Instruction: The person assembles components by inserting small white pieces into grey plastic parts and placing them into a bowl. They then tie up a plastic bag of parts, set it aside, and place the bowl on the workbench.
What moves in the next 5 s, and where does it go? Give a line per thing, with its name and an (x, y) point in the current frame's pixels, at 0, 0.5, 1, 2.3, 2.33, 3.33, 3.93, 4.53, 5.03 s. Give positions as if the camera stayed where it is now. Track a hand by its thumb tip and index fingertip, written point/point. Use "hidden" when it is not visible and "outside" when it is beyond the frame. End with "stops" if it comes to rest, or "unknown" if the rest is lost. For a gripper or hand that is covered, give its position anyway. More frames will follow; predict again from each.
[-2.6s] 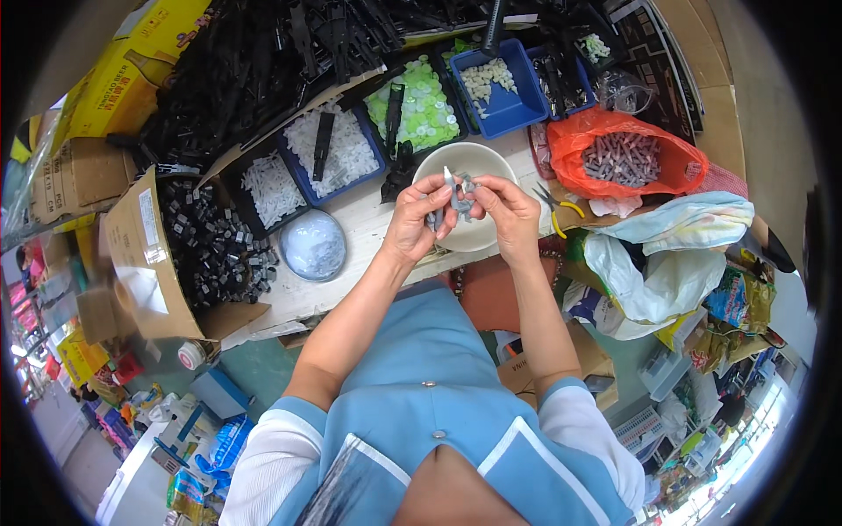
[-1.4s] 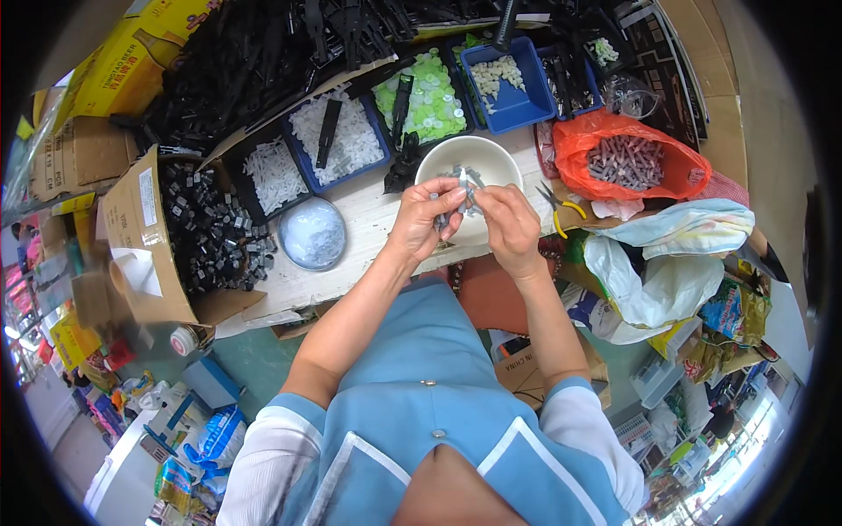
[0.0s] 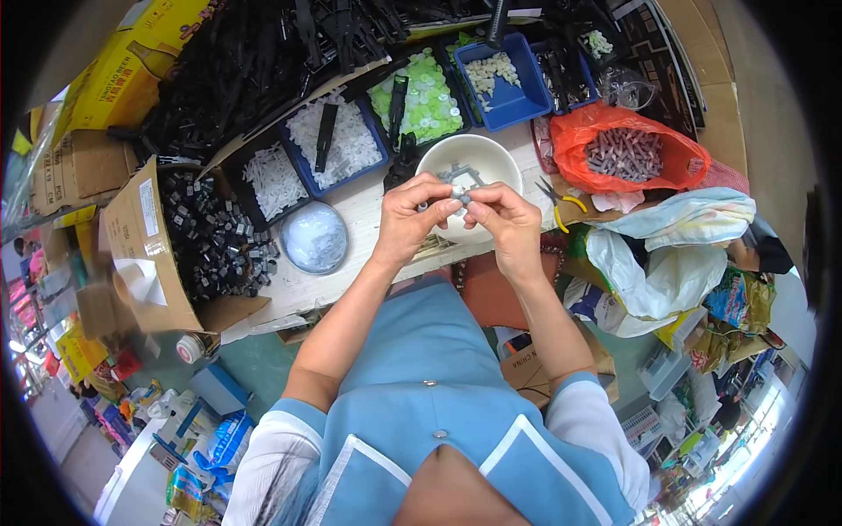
bunch of grey plastic parts: (424, 208) (428, 214) (431, 212) (404, 212) (403, 212) (434, 225) (425, 219) (420, 206) (421, 216)
grey plastic tube with white insert: (464, 201) (463, 201) (461, 197) (465, 171) (464, 170) (462, 191) (459, 193) (450, 199) (453, 209)
left hand: (457, 205)/(459, 194) (459, 201)/(459, 197) (455, 191)/(461, 189) (391, 182)/(410, 198) (393, 182)/(410, 198) (455, 201)/(462, 200) (446, 194)/(448, 184) (446, 199)/(450, 199) (447, 211)/(452, 211)
right hand: (472, 205)/(471, 199) (472, 202)/(471, 198) (468, 194)/(468, 198) (470, 185)/(474, 183) (472, 181)/(475, 179) (474, 187)/(471, 180) (473, 191)/(467, 187) (455, 204)/(456, 209) (460, 203)/(461, 208)

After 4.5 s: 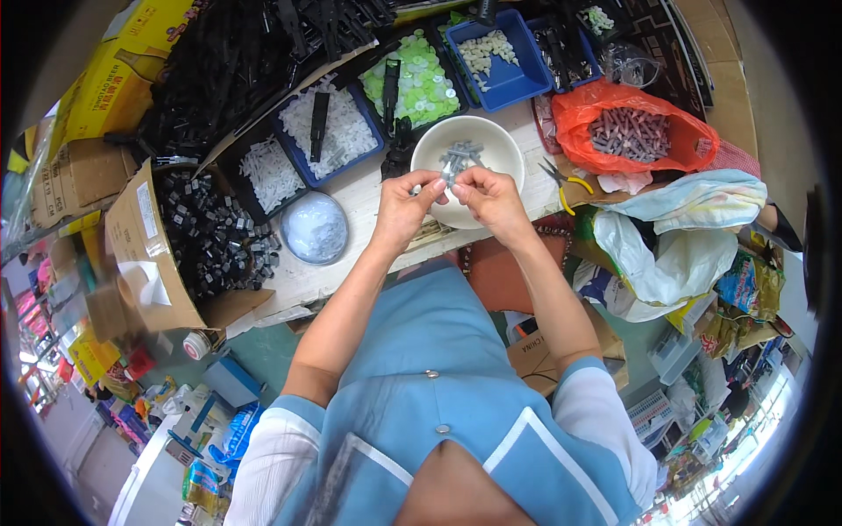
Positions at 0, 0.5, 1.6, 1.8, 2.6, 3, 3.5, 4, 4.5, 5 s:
bunch of grey plastic parts: (417, 192) (419, 202) (423, 249) (420, 251) (410, 237) (418, 215) (433, 209) (430, 203) (434, 202) (431, 194)
grey plastic tube: hidden hidden hidden hidden hidden (461, 175) (465, 186) (460, 189) (460, 187) (465, 197)
left hand: (444, 183)/(448, 183) (446, 196)/(452, 196) (443, 240)/(452, 234) (438, 238)/(448, 233) (428, 222)/(433, 220) (437, 195)/(441, 189) (451, 186)/(452, 175) stops
right hand: (454, 189)/(455, 193) (459, 187)/(461, 193) (481, 172)/(475, 163) (473, 165)/(466, 151) (474, 181)/(468, 177) (467, 177)/(463, 172) (475, 179)/(468, 176) (467, 188)/(459, 182) (460, 194)/(461, 183) (458, 188)/(466, 183)

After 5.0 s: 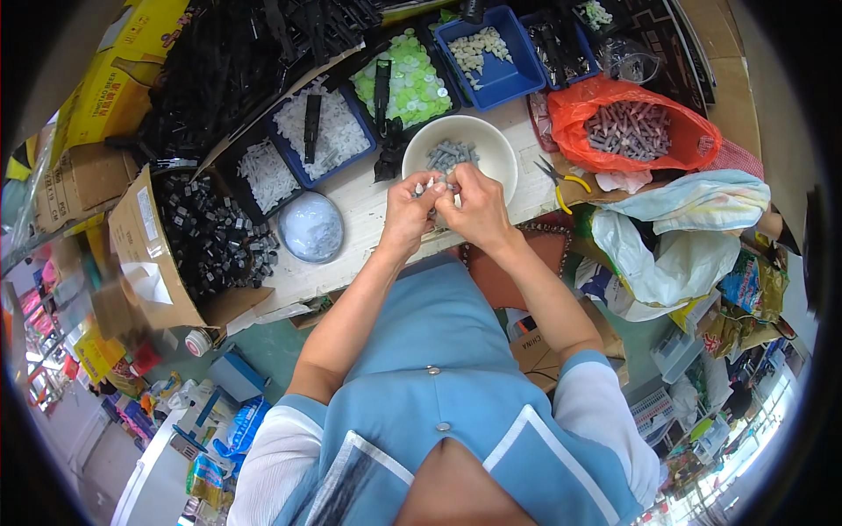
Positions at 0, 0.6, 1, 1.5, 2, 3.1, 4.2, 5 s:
bunch of grey plastic parts: (422, 195) (422, 208) (421, 210) (420, 214) (424, 219) (421, 217) (436, 209) (434, 215)
grey plastic tube: (455, 197) (448, 204) (450, 200) (447, 204) (465, 184) (490, 183) hidden hidden
left hand: (442, 183)/(444, 179) (441, 198)/(443, 198) (441, 197)/(444, 196) (440, 202)/(442, 201) (428, 187)/(436, 185) (423, 195)/(438, 188) (441, 188)/(453, 182) (439, 192)/(450, 186)
right hand: (449, 189)/(456, 183) (443, 206)/(450, 201) (443, 203)/(448, 197) (445, 206)/(454, 203) (478, 174)/(474, 178) (498, 187)/(485, 176) (531, 179)/(530, 175) (537, 181)/(536, 180)

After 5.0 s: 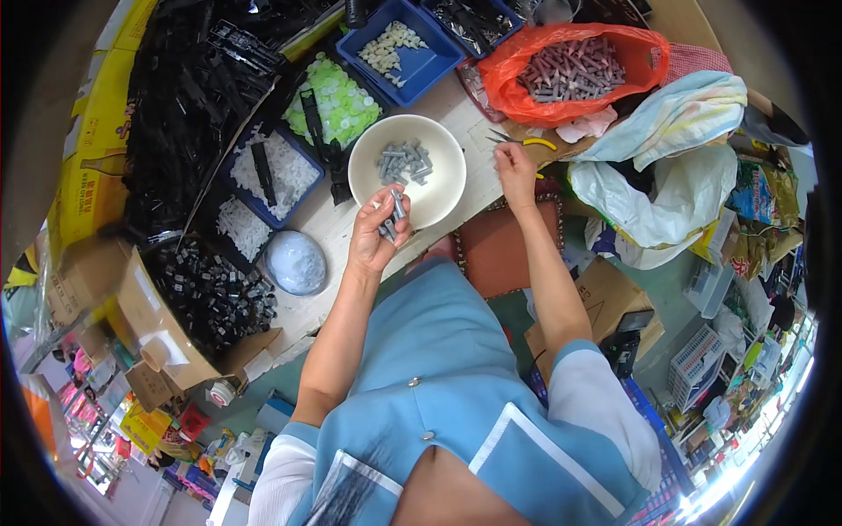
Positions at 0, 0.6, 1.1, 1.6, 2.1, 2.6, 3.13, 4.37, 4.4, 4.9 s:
bunch of grey plastic parts: (392, 221) (398, 220) (393, 222) (420, 214) (423, 203) (419, 202) (392, 193) stops
grey plastic tube: hidden hidden hidden (481, 170) (454, 186) (443, 186) (459, 167) hidden hidden hidden
left hand: (389, 198)/(400, 189) (397, 198)/(407, 190) (391, 197)/(402, 189) (436, 196)/(438, 190) (447, 191)/(446, 185) (435, 192)/(436, 185) (413, 179)/(413, 178) (378, 171)/(392, 155) (380, 171)/(394, 156) (388, 172)/(397, 161)
right hand: (497, 155)/(497, 154) (490, 154)/(493, 154) (496, 153)/(495, 155) (492, 169)/(486, 167) (467, 180)/(461, 181) (456, 180)/(451, 183) (473, 159)/(468, 162) (473, 148)/(474, 147) (472, 150)/(472, 149) (465, 153)/(465, 151)

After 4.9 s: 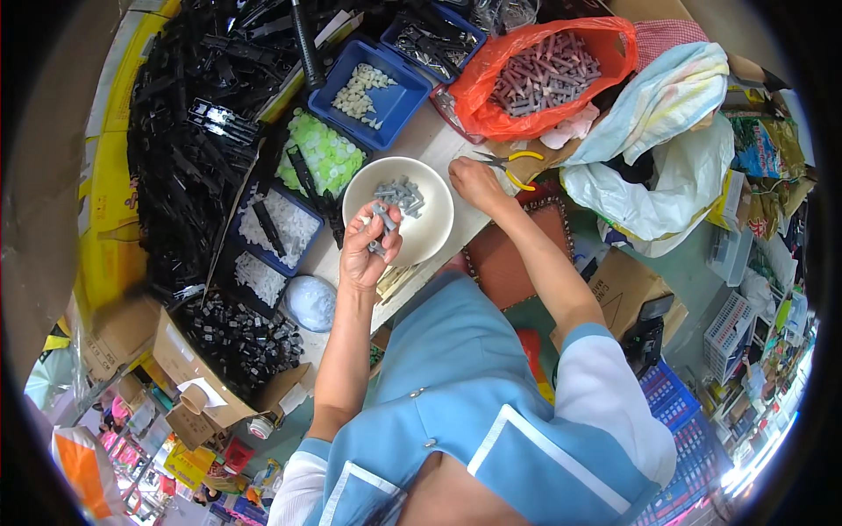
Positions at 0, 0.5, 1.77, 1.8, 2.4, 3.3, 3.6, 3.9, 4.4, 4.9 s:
bunch of grey plastic parts: (379, 234) (397, 236) (385, 237) (385, 235) (353, 222) (336, 223) (343, 223) (337, 228) (353, 223) (361, 218)
grey plastic tube: hidden (463, 180) (401, 219) (401, 217) (366, 211) (350, 212) (356, 212) (348, 216) (366, 210) (374, 200)
left hand: (375, 220)/(383, 207) (405, 219)/(411, 207) (395, 220)/(400, 210) (395, 218)/(399, 208) (355, 209)/(364, 197) (340, 210)/(348, 198) (347, 211)/(355, 199) (340, 216)/(348, 203) (356, 209)/(365, 197) (362, 201)/(372, 188)
right hand: (455, 177)/(455, 175) (469, 178)/(462, 178) (411, 214)/(411, 213) (411, 213)/(411, 212) outside outside outside outside outside (413, 51)/(406, 45)

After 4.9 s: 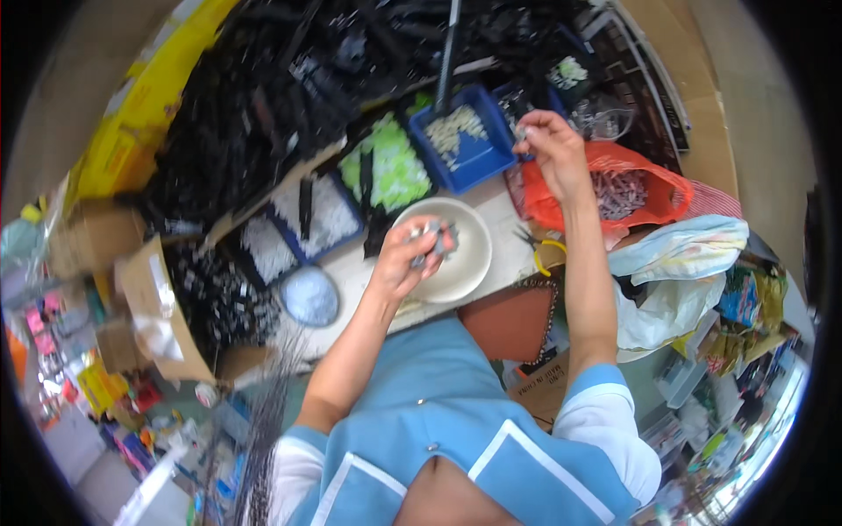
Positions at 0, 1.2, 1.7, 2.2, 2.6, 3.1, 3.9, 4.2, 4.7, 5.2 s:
bunch of grey plastic parts: (421, 250) (407, 284) (407, 290) (407, 292) (407, 294) (402, 295) (398, 302) (391, 300) (382, 301) (389, 308)
grey plastic tube: (439, 239) (429, 263) (427, 269) (425, 276) (428, 270) (420, 274) (414, 283) (410, 281) (414, 293) (414, 297)
small white insert piece: (526, 133) (434, 261) (431, 267) (432, 272) (437, 271) (421, 277) (418, 278) (416, 278) hidden hidden
left hand: (431, 236)/(440, 227) (421, 261)/(429, 252) (419, 267)/(428, 255) unknown
right hand: (530, 130)/(525, 120) (448, 262)/(445, 254) (447, 269)/(443, 259) (448, 272)/(442, 263) (451, 274)/(447, 263) (441, 276)/(430, 271) (437, 292)/(418, 291) (432, 283)/(423, 275) (425, 293)/(427, 309) (424, 298)/(435, 301)

